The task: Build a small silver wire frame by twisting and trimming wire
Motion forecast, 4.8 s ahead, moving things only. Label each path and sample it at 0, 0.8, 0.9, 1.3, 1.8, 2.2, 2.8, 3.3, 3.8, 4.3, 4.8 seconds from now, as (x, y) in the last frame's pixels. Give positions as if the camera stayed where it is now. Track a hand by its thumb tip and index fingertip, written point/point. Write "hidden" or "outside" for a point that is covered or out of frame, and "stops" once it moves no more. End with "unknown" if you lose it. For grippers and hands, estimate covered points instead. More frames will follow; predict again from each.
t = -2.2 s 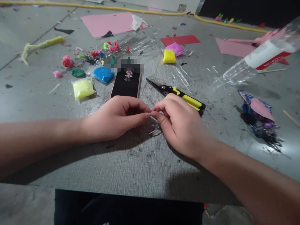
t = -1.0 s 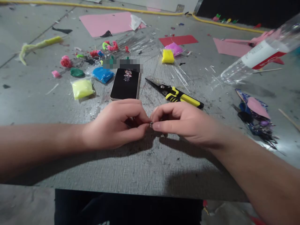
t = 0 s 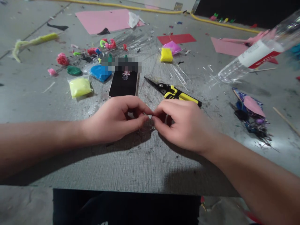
small silver wire frame: (150, 123) (152, 122) (152, 121) (153, 121) (150, 124) (144, 129) (139, 110) (126, 87) (122, 93) (127, 101) (134, 119)
black and yellow snips: (172, 92) (172, 92) (172, 92) (172, 92) (172, 92) (170, 92) (168, 92) (158, 79) (173, 72) (178, 79) (174, 82)
left hand: (148, 119)/(150, 118) (145, 129)/(156, 136) (143, 128)/(156, 137) (148, 120)/(154, 123) (149, 113)/(149, 115) (149, 122)/(146, 126) (145, 103)/(144, 103) (132, 84)/(130, 83) (128, 87)/(126, 87) (135, 98)/(135, 98) (146, 118)/(144, 119)
right hand: (156, 118)/(158, 123) (154, 130)/(163, 135) (153, 130)/(162, 134) (154, 118)/(160, 122) (153, 114)/(155, 119) (160, 117)/(155, 126) (169, 101)/(175, 86) (157, 100)/(159, 101) (159, 94)/(160, 94) (162, 99)/(162, 95) (156, 108)/(168, 105)

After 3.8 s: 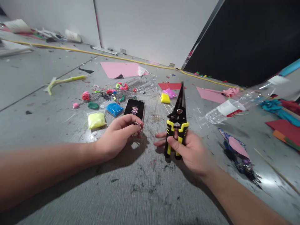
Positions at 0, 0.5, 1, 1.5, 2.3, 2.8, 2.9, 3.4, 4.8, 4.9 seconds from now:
small silver wire frame: (137, 131) (141, 139) (149, 158) (142, 127) (140, 134) (139, 132) (139, 132) (147, 144) (142, 130) (143, 133)
black and yellow snips: (178, 122) (181, 128) (178, 128) (184, 122) (173, 137) (186, 149) (185, 147) (176, 154) (178, 156) (178, 158)
left hand: (143, 127)/(141, 126) (148, 137)/(147, 137) (158, 158)/(156, 158) (143, 119)/(143, 123) (144, 137)/(150, 133) (147, 152)/(160, 140) (147, 150)/(161, 139) (148, 151)/(157, 133) (150, 134)/(147, 137) (151, 137)/(147, 138)
right hand: (167, 136)/(167, 134) (169, 140)/(168, 135) (163, 145)/(173, 144) (176, 144)/(182, 135) (176, 152)/(174, 147) (187, 153)/(188, 154) (187, 152)/(188, 153) (183, 157)/(181, 157) (178, 169)/(169, 147) (177, 171)/(168, 151)

